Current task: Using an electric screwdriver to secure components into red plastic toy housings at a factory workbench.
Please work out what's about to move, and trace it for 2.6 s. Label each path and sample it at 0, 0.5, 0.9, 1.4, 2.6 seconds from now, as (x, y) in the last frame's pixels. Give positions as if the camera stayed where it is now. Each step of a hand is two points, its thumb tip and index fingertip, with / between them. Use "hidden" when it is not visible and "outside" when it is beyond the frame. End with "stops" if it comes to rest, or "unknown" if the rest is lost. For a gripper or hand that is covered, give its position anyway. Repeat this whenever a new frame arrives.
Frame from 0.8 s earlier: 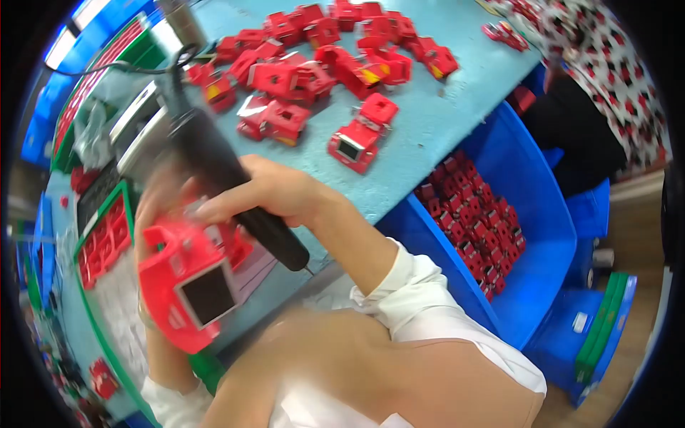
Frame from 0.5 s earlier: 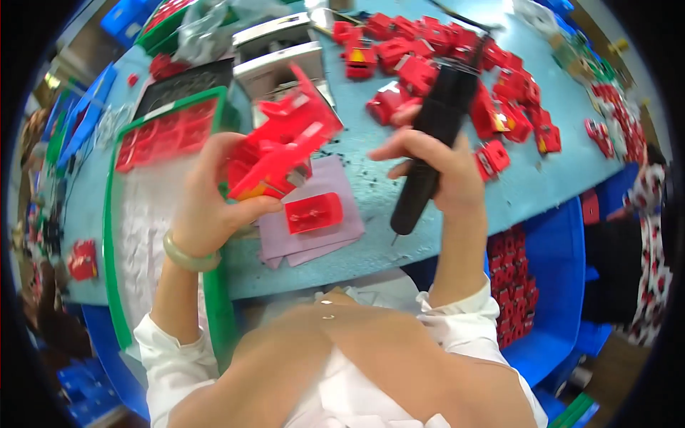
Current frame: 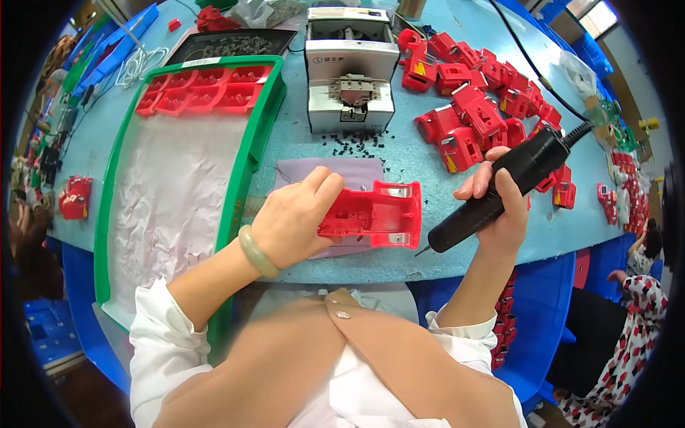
red plastic toy housing: (364, 215) (358, 216) (357, 213) (349, 191) (339, 196)
black electric screwdriver: (503, 187) (534, 188) (536, 174) (410, 37) (387, 138)
left hand: (329, 236)/(336, 191) (325, 228)/(330, 190) (325, 226)/(329, 190) (321, 215)/(319, 170) (316, 213)/(314, 176)
right hand: (505, 171)/(488, 151) (567, 179)/(546, 136) (596, 176)/(568, 113) (368, 22)/(383, 8) (334, 159)/(350, 119)

